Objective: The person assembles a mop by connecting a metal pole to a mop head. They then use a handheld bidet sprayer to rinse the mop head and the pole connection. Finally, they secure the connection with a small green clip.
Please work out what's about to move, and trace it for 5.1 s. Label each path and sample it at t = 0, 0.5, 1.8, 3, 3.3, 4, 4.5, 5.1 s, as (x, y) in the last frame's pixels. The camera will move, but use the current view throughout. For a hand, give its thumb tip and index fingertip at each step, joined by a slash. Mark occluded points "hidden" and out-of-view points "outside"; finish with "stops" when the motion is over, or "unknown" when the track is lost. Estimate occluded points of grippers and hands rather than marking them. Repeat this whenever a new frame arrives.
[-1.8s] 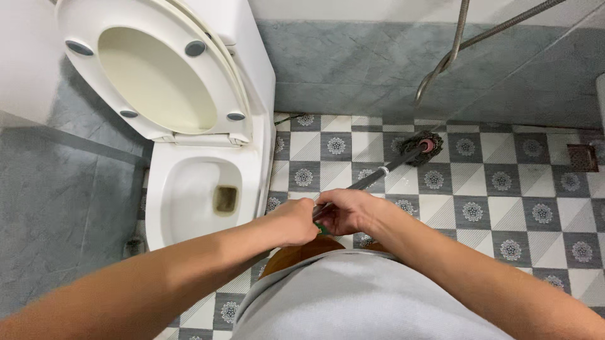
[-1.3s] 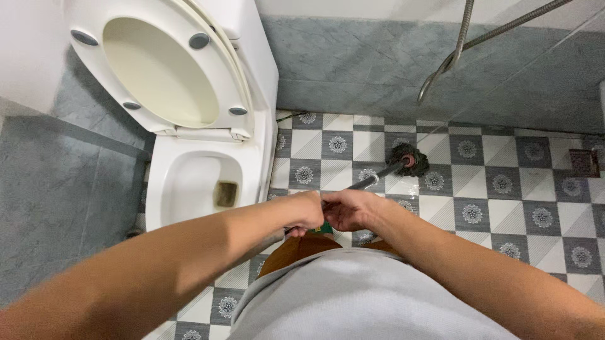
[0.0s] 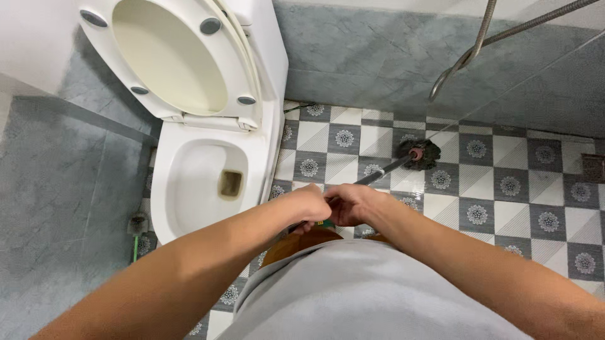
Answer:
left hand: (317, 212)/(313, 219) (328, 217)/(320, 222) (319, 219)/(317, 224) (325, 204)/(321, 206) (325, 212)/(320, 217) (318, 215)/(310, 218) (322, 217)/(317, 225) (304, 214)/(315, 196)
right hand: (323, 196)/(326, 197) (322, 196)/(326, 199) (329, 190)/(325, 196) (332, 181)/(336, 183) (325, 188)/(330, 192) (323, 190)/(320, 199) (328, 189)/(322, 194) (323, 183)/(321, 190)

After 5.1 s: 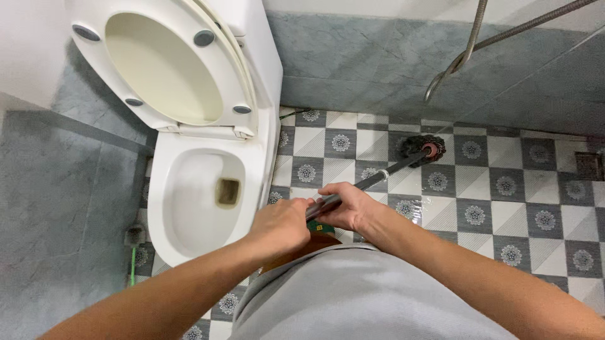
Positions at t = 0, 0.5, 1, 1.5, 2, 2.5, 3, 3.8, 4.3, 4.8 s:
mop with metal pole and dark string head: (323, 205) (329, 200) (326, 203) (329, 208) (333, 209) (325, 213) (340, 201) (328, 201) (339, 203) (336, 202)
left hand: (302, 223)/(313, 204) (319, 215)/(316, 220) (325, 222)/(317, 224) (323, 221)/(320, 226) (321, 225)/(320, 222) (328, 220)/(323, 227) (336, 215)/(330, 218) (327, 212)/(319, 216) (328, 207)/(325, 212) (331, 211)/(326, 218)
right hand: (321, 189)/(319, 196) (330, 190)/(325, 194) (327, 193)/(329, 195) (322, 203)/(323, 208) (324, 202)/(324, 205) (320, 207)/(325, 211) (325, 198)/(329, 206) (317, 194)/(326, 202) (326, 197)/(324, 204) (326, 201)/(327, 207)

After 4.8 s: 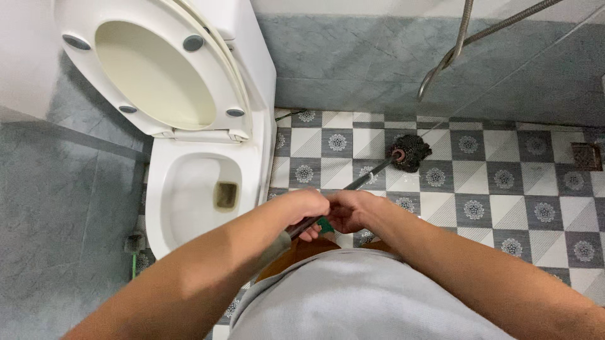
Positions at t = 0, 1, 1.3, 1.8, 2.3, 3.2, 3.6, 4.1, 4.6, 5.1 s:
mop with metal pole and dark string head: (331, 202) (327, 200) (326, 204) (338, 197) (333, 203) (334, 204) (329, 201) (334, 169) (336, 146) (361, 104)
left hand: (325, 211)/(321, 218) (321, 217)/(319, 217) (319, 220)/(316, 224) (317, 220)/(320, 215) (323, 224)/(318, 214) (328, 219)/(320, 217) (313, 221)/(310, 220) (319, 182)/(320, 173) (365, 165)/(367, 149) (439, 110)/(427, 95)
right hand: (321, 201)/(322, 207) (333, 186)/(329, 190) (324, 194)/(322, 199) (326, 200)/(321, 206) (325, 196)/(327, 199) (333, 191)/(330, 195) (330, 191)/(324, 196) (339, 172)/(337, 162) (349, 151)/(344, 147) (358, 137)/(354, 124)

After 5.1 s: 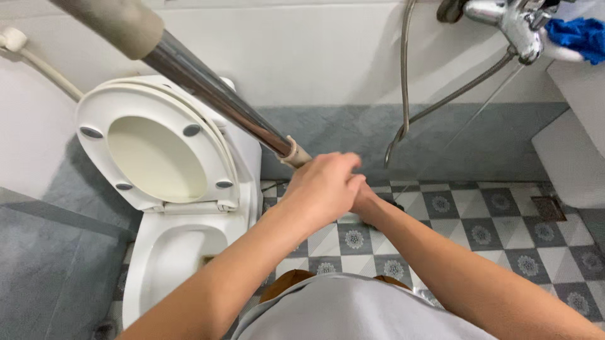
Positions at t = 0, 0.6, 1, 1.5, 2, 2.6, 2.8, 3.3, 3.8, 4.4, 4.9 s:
mop with metal pole and dark string head: (320, 172) (320, 170) (310, 184) (263, 187) (286, 212) (260, 209) (250, 208) (298, 209) (281, 207) (278, 212) (301, 214)
left hand: (362, 177)/(355, 167) (269, 61)/(270, 72) (209, 70)/(216, 78) (32, 123)/(42, 114) (174, 173)/(182, 166) (55, 173)/(67, 165) (8, 175)/(17, 165) (195, 181)/(217, 179) (129, 163)/(146, 173) (95, 188)/(113, 193) (220, 188)/(232, 189)
right hand: (324, 196)/(321, 186) (333, 174)/(326, 177) (318, 176)/(313, 184) (286, 179)/(282, 187) (304, 202)/(302, 209) (283, 197)/(277, 207) (277, 194)/(273, 206) (310, 198)/(309, 207) (297, 196)/(291, 203) (294, 201)/(294, 210) (307, 203)/(306, 211)

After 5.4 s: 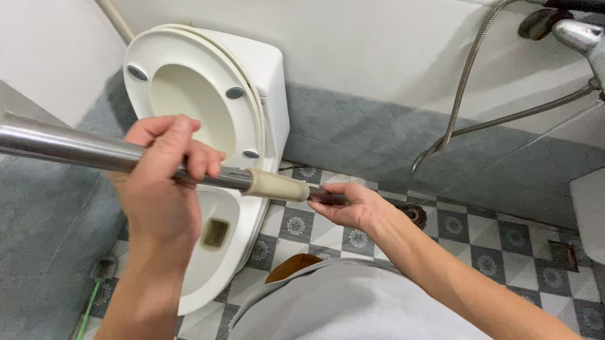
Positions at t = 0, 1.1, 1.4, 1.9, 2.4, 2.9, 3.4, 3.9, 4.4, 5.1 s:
mop with metal pole and dark string head: (320, 195) (333, 196) (332, 193) (346, 205) (343, 199) (342, 204) (349, 208) (334, 200) (353, 211) (338, 202)
left hand: (179, 123)/(191, 128) (256, 151)/(269, 170) (211, 115)/(224, 140) (302, 172)/(309, 178) (283, 162)/(286, 158) (291, 169)/(294, 170) (295, 168)/(310, 171) (235, 156)/(250, 161) (330, 186)/(337, 187) (251, 157)/(264, 169)
right hand: (326, 185)/(317, 191) (338, 186)/(327, 190) (332, 181)/(327, 190) (342, 193)/(339, 201) (341, 186)/(334, 192) (335, 188)/(338, 203) (352, 197)/(342, 199) (338, 190)/(332, 198) (351, 201)/(346, 208) (336, 191)/(335, 198)

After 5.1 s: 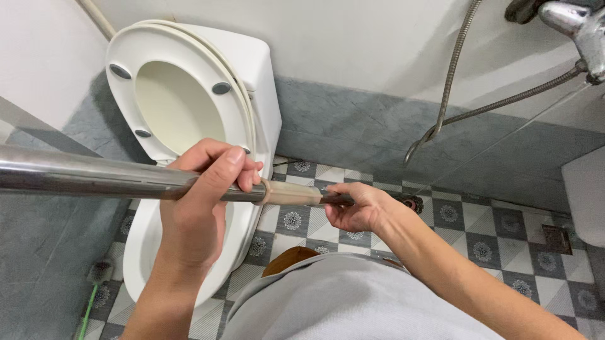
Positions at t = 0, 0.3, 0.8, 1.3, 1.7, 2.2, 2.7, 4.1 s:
mop with metal pole and dark string head: (329, 197) (346, 205) (350, 205) (313, 190) (339, 203) (332, 196) (333, 198) (330, 193)
left hand: (234, 154)/(249, 167) (301, 177)/(306, 191) (311, 169)/(318, 191) (183, 129)/(211, 157) (298, 170)/(305, 183) (260, 147)/(271, 174) (254, 148)/(262, 161) (244, 151)/(249, 155)
right hand: (330, 186)/(329, 194) (337, 197)/(341, 205) (356, 196)/(346, 201) (324, 179)/(319, 187) (339, 192)/(337, 202) (342, 187)/(333, 192) (337, 188)/(335, 197) (337, 182)/(336, 191)

